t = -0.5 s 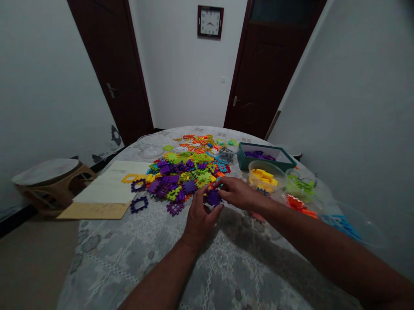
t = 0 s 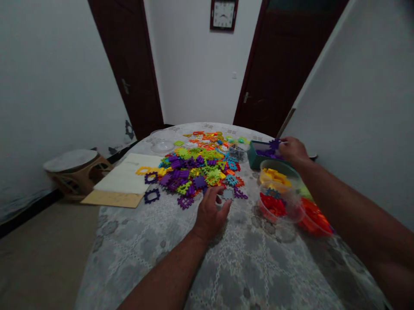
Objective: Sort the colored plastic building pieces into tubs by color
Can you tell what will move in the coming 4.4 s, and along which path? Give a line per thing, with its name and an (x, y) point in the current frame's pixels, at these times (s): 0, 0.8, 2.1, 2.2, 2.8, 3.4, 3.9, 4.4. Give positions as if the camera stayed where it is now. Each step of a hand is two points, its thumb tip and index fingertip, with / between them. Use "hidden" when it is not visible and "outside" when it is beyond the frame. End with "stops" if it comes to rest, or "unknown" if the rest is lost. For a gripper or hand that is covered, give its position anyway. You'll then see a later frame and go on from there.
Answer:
handful of mixed plastic pieces: hidden (200, 187) (215, 194) (216, 194) (221, 200) stops
left hand: (227, 202)/(224, 192) (180, 181)/(167, 173) (210, 188)/(201, 182) (211, 188)/(202, 181) (218, 185)/(212, 181) (214, 193)/(212, 186) (215, 194)/(213, 186) (215, 190)/(211, 186)

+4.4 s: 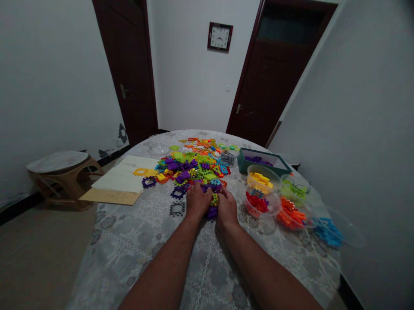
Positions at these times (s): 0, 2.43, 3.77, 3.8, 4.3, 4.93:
handful of mixed plastic pieces: (213, 199) (203, 195) (198, 189) stops
small gray piece: hidden hidden (219, 179) (219, 179) (230, 152) hidden
dark purple square piece: hidden hidden (197, 200) (197, 200) (199, 202) (202, 209)
purple double-tube piece: hidden (201, 215) (223, 246) stops
left hand: (208, 189)/(205, 186) (196, 181)/(203, 179) (189, 178)/(193, 178) (189, 178)/(193, 178) (190, 179)/(194, 180) (197, 181)/(203, 182)
right hand: (219, 193)/(218, 186) (221, 178)/(212, 177) (215, 178)/(213, 176) (214, 178)/(213, 177) (229, 151)/(231, 152) (201, 171)/(201, 172)

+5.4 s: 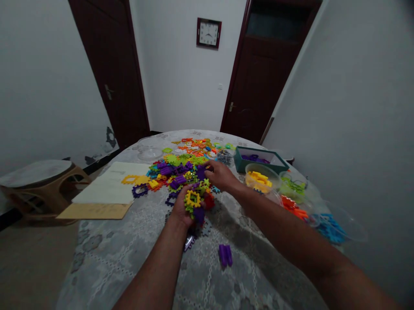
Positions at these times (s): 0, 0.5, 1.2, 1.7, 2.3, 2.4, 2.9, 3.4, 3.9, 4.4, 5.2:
dark purple toothed piece: (201, 172) (256, 146) hidden hidden hidden hidden hidden hidden hidden hidden hidden
small purple piece: hidden hidden hidden (197, 183) (230, 161) (241, 156) hidden hidden hidden hidden hidden
yellow square frame piece: (193, 199) (194, 198) (195, 198) (197, 197) (195, 197) (196, 197) (195, 198) (194, 195) (234, 170) hidden hidden
dark purple square piece: (199, 214) (199, 215) (199, 216) (200, 215) (199, 214) (200, 214) (200, 214) (198, 213) (199, 213) (199, 211) (220, 192)
right hand: (207, 173)/(200, 168) (257, 150)/(257, 141) (201, 187)/(195, 185) (204, 183)/(201, 185) (237, 160)/(236, 162) (246, 155)/(244, 156) (205, 201)/(204, 198) (200, 198)/(198, 198) (242, 170)/(239, 171) (224, 208)/(218, 195) (229, 194)/(228, 196)

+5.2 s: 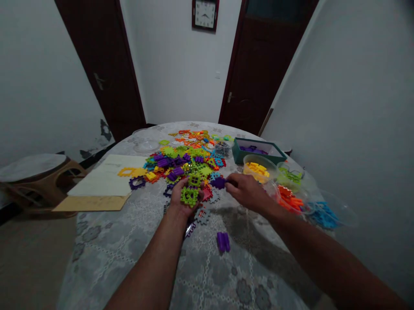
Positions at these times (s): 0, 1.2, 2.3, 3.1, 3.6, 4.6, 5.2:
handful of mixed plastic pieces: (191, 191) (196, 194) (198, 198) stops
lime green toothed piece: (195, 179) (207, 175) hidden hidden hidden hidden hidden
purple ridged piece: hidden hidden (210, 185) (253, 144) hidden hidden hidden
lime green square frame piece: (189, 196) (193, 199) (196, 203) (195, 201) (195, 199) (288, 166) hidden
left hand: (191, 180)/(196, 177) (201, 181)/(206, 178) (203, 183)/(209, 180) (198, 181)/(204, 181) (195, 178)/(202, 180) stops
right hand: (228, 184)/(226, 186) (214, 176)/(212, 176) (217, 188)/(212, 178) (257, 143)/(255, 138) (196, 215)/(193, 203) (291, 171)/(291, 167) (251, 182)/(247, 176)

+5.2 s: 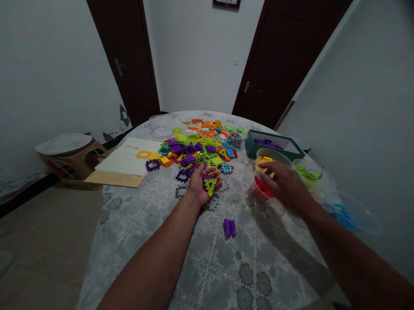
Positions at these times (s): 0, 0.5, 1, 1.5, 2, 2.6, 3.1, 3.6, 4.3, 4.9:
lime green triangle piece: (210, 185) (218, 183) hidden hidden hidden hidden hidden hidden hidden hidden
purple gear piece: hidden (209, 182) (211, 182) (214, 182) (213, 181) (272, 136) hidden hidden hidden hidden
light purple ridged piece: hidden hidden hidden hidden hidden (214, 181) (215, 179) (241, 161) hidden hidden
purple double-tube piece: (230, 228) (230, 228) (230, 228) (230, 228) (230, 228) (230, 228) (230, 228) (230, 228) (230, 231) (230, 212)
left hand: (204, 165)/(214, 169) (211, 168)/(217, 170) (211, 174)/(215, 165) (213, 173)/(218, 167) (215, 174)/(221, 167) (218, 173)/(217, 166) (215, 168)/(219, 164) (209, 167)/(211, 162) (203, 167)/(203, 162) (181, 157)/(179, 156)
right hand: (263, 175)/(259, 168) (218, 193)/(212, 188) (286, 170)/(281, 166) (276, 182)/(269, 176) (217, 191)/(213, 185) (272, 141)/(270, 135) (225, 185)/(216, 180) (245, 166)/(241, 167) (228, 241)/(220, 223) (233, 213)/(225, 209)

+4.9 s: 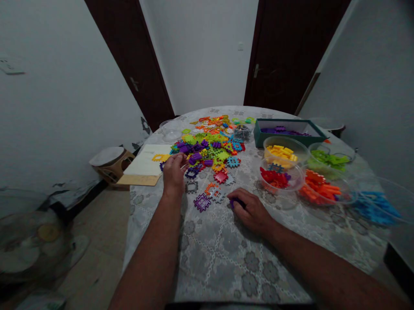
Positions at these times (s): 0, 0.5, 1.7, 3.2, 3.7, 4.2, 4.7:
purple double-tube piece: (233, 203) (234, 205) (238, 198) (267, 129) hidden hidden hidden
purple perforated square piece: (202, 202) (210, 200) (230, 196) hidden hidden hidden hidden
left hand: (183, 157)/(181, 155) (210, 209)/(205, 188) (224, 198)/(228, 196) (228, 181)/(222, 169) (240, 209)/(235, 179) (237, 196)/(222, 169) (234, 191)/(215, 167)
right hand: (236, 205)/(227, 201) (236, 205)/(228, 202) (237, 201)/(228, 191) (264, 121)/(266, 122) unknown

